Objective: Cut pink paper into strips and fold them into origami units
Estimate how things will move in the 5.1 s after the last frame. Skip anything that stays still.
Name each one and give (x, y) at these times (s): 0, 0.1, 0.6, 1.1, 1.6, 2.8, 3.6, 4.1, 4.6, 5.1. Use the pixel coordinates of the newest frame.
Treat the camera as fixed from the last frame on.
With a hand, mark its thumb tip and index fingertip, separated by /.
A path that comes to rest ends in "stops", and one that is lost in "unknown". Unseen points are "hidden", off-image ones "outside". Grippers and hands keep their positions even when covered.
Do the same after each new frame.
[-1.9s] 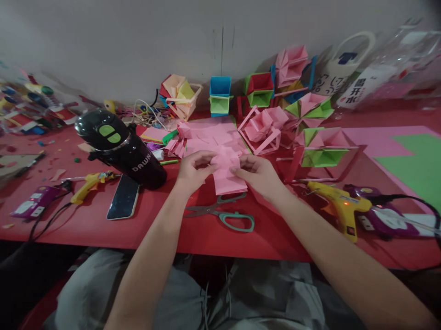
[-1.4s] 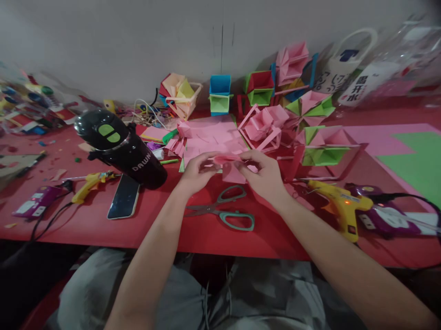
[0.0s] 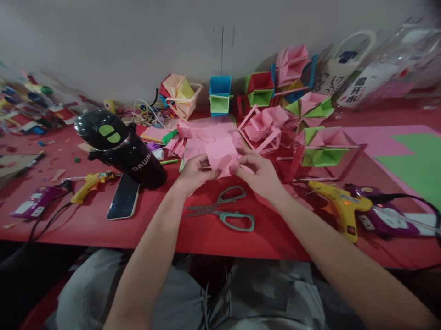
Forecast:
folded pink paper origami unit: (223, 157) (223, 157) (222, 157) (229, 167) (227, 163) (233, 169) (236, 168) (236, 169) (229, 162) (226, 164)
left hand: (224, 174)/(220, 160) (225, 175)/(221, 160) (224, 173)/(219, 162) (226, 172)/(219, 167) (218, 163)/(214, 157) (224, 167)/(225, 167) (227, 169)/(225, 161) (225, 160)/(228, 172) (220, 162)/(219, 167) (223, 168)/(223, 171)
right hand: (232, 168)/(234, 169) (232, 166)/(235, 169) (233, 173)/(233, 166) (226, 187)/(222, 177) (231, 172)/(229, 168) (236, 171)/(228, 166) (239, 171)/(228, 166) (237, 170)/(225, 168) (229, 179)/(220, 166) (229, 175)/(224, 173)

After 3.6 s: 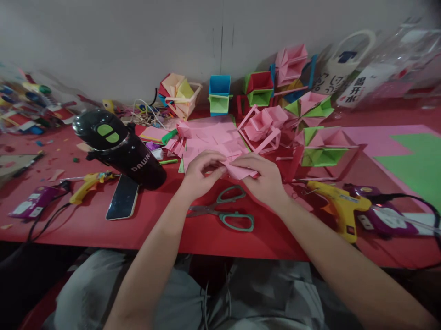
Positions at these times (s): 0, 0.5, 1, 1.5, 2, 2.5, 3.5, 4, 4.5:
folded pink paper origami unit: (236, 168) (236, 169) (229, 162) (225, 164) (225, 162) (227, 162) (230, 154) (230, 156) (227, 156)
left hand: (227, 169)/(225, 161) (225, 160)/(228, 172) (220, 162)/(219, 167) (223, 168)/(222, 171) (225, 171)/(225, 177) (224, 176)/(224, 182) (222, 163)/(220, 169) (231, 175)/(226, 168) (233, 177)/(229, 162)
right hand: (239, 171)/(227, 166) (237, 170)/(225, 168) (228, 179)/(220, 166) (229, 175)/(224, 174) (229, 175)/(224, 176) (230, 177)/(227, 178) (241, 154)/(243, 150) (237, 159)/(245, 166) (235, 160)/(245, 168)

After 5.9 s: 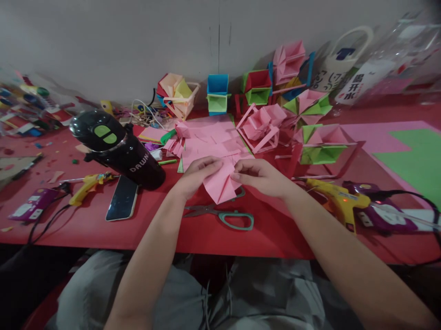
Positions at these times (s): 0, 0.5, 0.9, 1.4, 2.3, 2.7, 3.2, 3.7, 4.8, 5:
folded pink paper origami unit: (224, 179) (227, 172) (227, 170) (228, 170) (228, 175) (229, 175) (229, 175) (229, 176) (224, 171) (222, 172)
left hand: (222, 162)/(223, 163) (226, 176)/(219, 163) (227, 173)/(222, 169) (228, 174)/(223, 170) (227, 172)/(226, 169) (227, 173)/(227, 170) (228, 175)/(228, 170) (231, 176)/(227, 171) (222, 162)/(215, 163) (221, 162)/(213, 163)
right hand: (231, 176)/(239, 181) (234, 165)/(237, 169) (233, 169)/(236, 171) (232, 171)/(232, 170) (231, 168)/(232, 173) (231, 168)/(233, 173) (231, 167)/(234, 173) (230, 169)/(233, 174) (233, 170)/(237, 163) (231, 175)/(234, 169)

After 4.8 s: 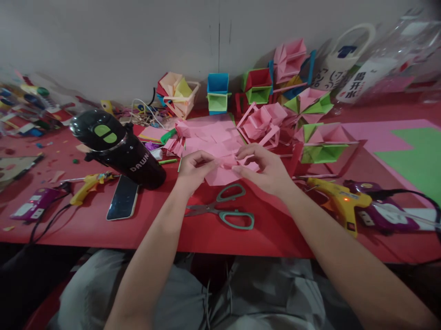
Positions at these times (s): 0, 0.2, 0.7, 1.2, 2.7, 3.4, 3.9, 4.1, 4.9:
folded pink paper origami unit: (225, 171) (223, 171) (224, 174) (223, 176) (230, 188) (231, 189) (231, 188) (231, 189) (235, 187)
left hand: (223, 162)/(215, 163) (221, 161)/(213, 162) (223, 165)/(215, 166) (221, 167)/(213, 166) (225, 177)/(223, 177) (226, 178)/(223, 177) (227, 178)/(224, 175) (227, 179)/(223, 177) (227, 183)/(229, 161)
right hand: (233, 169)/(238, 162) (231, 174)/(235, 168) (233, 167)/(240, 169) (227, 174)/(238, 171) (230, 173)/(243, 173) (231, 171)/(242, 172) (230, 168)/(240, 169) (228, 168)/(239, 169) (230, 164)/(235, 164)

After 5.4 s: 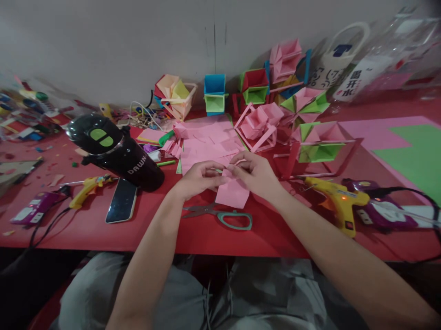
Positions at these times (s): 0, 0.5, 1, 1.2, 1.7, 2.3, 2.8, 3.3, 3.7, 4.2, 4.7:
folded pink paper origami unit: (232, 187) (232, 187) (232, 176) (231, 175) (226, 169) (228, 169) (227, 167) (224, 169) (225, 165) (228, 169) (227, 170)
left hand: (229, 179)/(225, 171) (230, 183)/(226, 170) (227, 174)/(222, 161) (224, 173)/(221, 159) (218, 168)/(215, 155) (225, 171)/(221, 164) (225, 169)/(220, 167) (222, 163)/(219, 166) (225, 171)/(220, 157) (229, 170)/(213, 180) (220, 170)/(224, 169)
right hand: (228, 167)/(232, 166) (228, 165)/(232, 164) (223, 173)/(229, 159) (227, 168)/(230, 157) (247, 148)/(251, 145) (227, 165)/(233, 171) (230, 163)/(232, 166) (228, 166)/(231, 172) (232, 163)/(233, 165) (224, 169)/(244, 176) (230, 171)/(225, 168)

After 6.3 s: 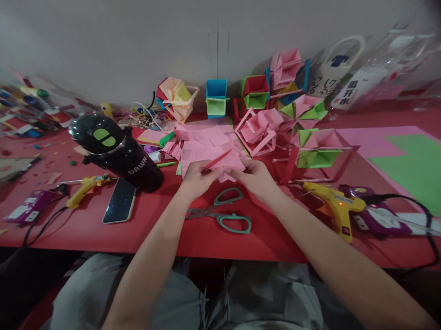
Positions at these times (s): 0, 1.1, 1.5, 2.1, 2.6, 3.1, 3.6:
folded pink paper origami unit: (226, 165) (220, 163) (219, 168) (218, 161) (217, 160) (221, 170) (222, 169)
left hand: (224, 169)/(223, 170) (221, 168)/(218, 167) (223, 170)/(217, 176) (218, 166)/(213, 159) (215, 163)/(208, 162) (218, 168)/(216, 170) (218, 171)/(214, 158)
right hand: (224, 169)/(228, 174) (219, 179)/(224, 178) (219, 180)/(225, 180) (224, 168)/(230, 179) (228, 163)/(230, 176) (225, 170)/(229, 152) (234, 161)/(233, 154)

